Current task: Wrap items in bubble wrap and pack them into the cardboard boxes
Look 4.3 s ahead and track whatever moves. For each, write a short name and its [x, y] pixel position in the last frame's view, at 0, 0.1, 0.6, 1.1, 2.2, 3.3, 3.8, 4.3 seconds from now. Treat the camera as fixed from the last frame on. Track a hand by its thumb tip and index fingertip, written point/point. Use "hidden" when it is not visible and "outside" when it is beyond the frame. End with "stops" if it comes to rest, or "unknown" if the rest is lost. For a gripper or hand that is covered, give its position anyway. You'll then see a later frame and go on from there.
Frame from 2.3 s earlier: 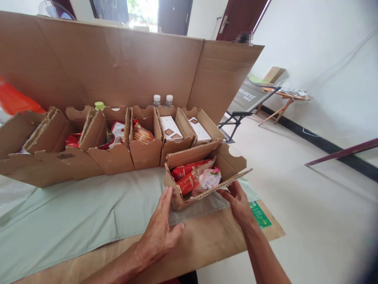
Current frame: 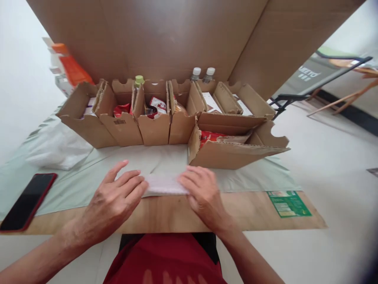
small bubble wrap piece: [164, 184] [170, 180] [177, 181] [181, 185] [166, 186] [167, 187] [164, 180] [156, 193]
left hand: [138, 190]/[150, 190] [149, 198]/[160, 194] [171, 202]/[175, 186] [159, 187]/[162, 176] [146, 214]/[145, 196] [161, 208]/[167, 196] [157, 181]/[156, 171] [163, 203]/[167, 192]
right hand: [188, 186]/[175, 183] [204, 190]/[190, 181] [179, 194]/[172, 183] [207, 186]/[206, 181] [180, 209]/[170, 204] [182, 201]/[172, 197] [176, 189]/[167, 183] [171, 203]/[161, 199]

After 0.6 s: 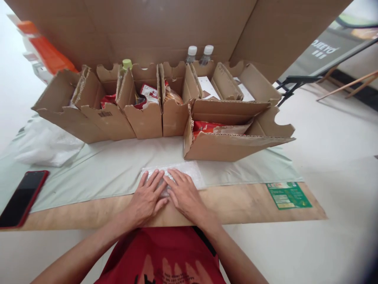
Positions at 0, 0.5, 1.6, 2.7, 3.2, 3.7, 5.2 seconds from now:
cardboard box with red and pink snack packets: [233, 133] [233, 133] [233, 133] [233, 133] [233, 133] [233, 133] [231, 152]
small bubble wrap piece: [171, 175] [175, 179] [159, 180] [160, 182] [157, 174] [147, 188] [234, 131]
left hand: [165, 196]/[170, 180] [153, 181]/[156, 170] [137, 210]/[137, 191] [153, 203]/[159, 191] [149, 176]/[149, 165] [152, 199]/[159, 187] [200, 151]/[215, 147]
right hand: [173, 188]/[166, 177] [202, 179]/[202, 174] [173, 204]/[163, 198] [175, 195]/[165, 192] [170, 183]/[161, 177] [163, 199]/[153, 195] [249, 105]/[250, 118]

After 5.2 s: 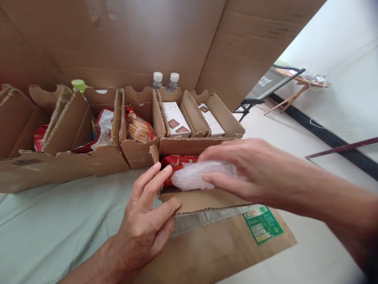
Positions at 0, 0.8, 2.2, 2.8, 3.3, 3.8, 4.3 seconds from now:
cardboard box with red and pink snack packets: [204, 180] [196, 179] [154, 221] [193, 245] [263, 237] [273, 176] [256, 137]
small bubble wrap piece: [201, 175] [177, 180] [125, 218] [177, 236] [246, 238] [259, 178] [242, 139]
right hand: [212, 148]/[215, 158] [170, 188]/[169, 184] [183, 238]/[184, 234] [217, 214]/[216, 186] [235, 270]/[239, 247] [247, 197]/[249, 190] [236, 160]/[236, 149]

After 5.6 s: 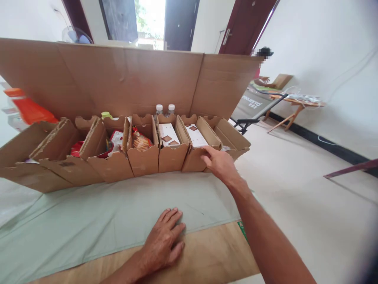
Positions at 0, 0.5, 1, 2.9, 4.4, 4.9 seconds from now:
cardboard box with white carton: [198, 144] [244, 221] [215, 213] [158, 168] stops
wide bubble wrap sheet: outside outside outside [18, 236] outside [8, 190]
left hand: [176, 243]/[185, 227] [170, 222]/[170, 197] [171, 230]/[165, 198] [46, 264]/[56, 257] outside outside
right hand: [205, 156]/[202, 148] [276, 272]/[271, 251] [218, 245]/[228, 224] [132, 256]/[127, 239] [68, 283]/[43, 271] unknown

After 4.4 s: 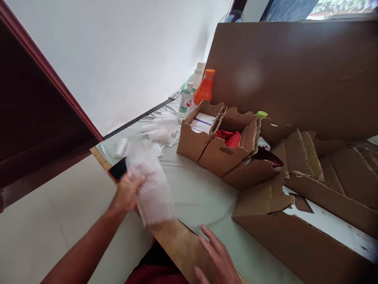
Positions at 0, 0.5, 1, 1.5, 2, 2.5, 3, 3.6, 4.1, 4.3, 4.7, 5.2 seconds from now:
long bubble wrap strip: [121, 147] [130, 149] [130, 154] outside outside outside outside outside outside outside [216, 267] [217, 233]
wide bubble wrap sheet: [149, 183] [168, 144] stops
left hand: [152, 174]/[149, 164] [130, 135]/[121, 127] [127, 153]/[132, 136] [197, 234]/[207, 209] [219, 262]/[232, 242] [191, 226]/[186, 227] [220, 250]/[231, 231] [216, 258]/[225, 241] [206, 231]/[203, 229] [206, 202]/[205, 199] [183, 231]/[207, 229] [193, 236]/[196, 222]

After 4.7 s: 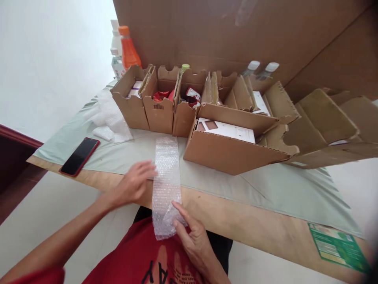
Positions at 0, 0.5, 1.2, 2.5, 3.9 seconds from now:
long bubble wrap strip: [167, 188] [165, 168] [164, 172] [166, 185] [279, 136]
left hand: [144, 180]/[160, 170] [154, 181]/[156, 171] [152, 193]/[158, 185] [159, 187]/[161, 178] [179, 192]/[185, 185]
right hand: [176, 220]/[169, 204] [180, 206]/[177, 191] [173, 193]/[167, 190] [175, 198]/[173, 186] [303, 131]/[296, 131]

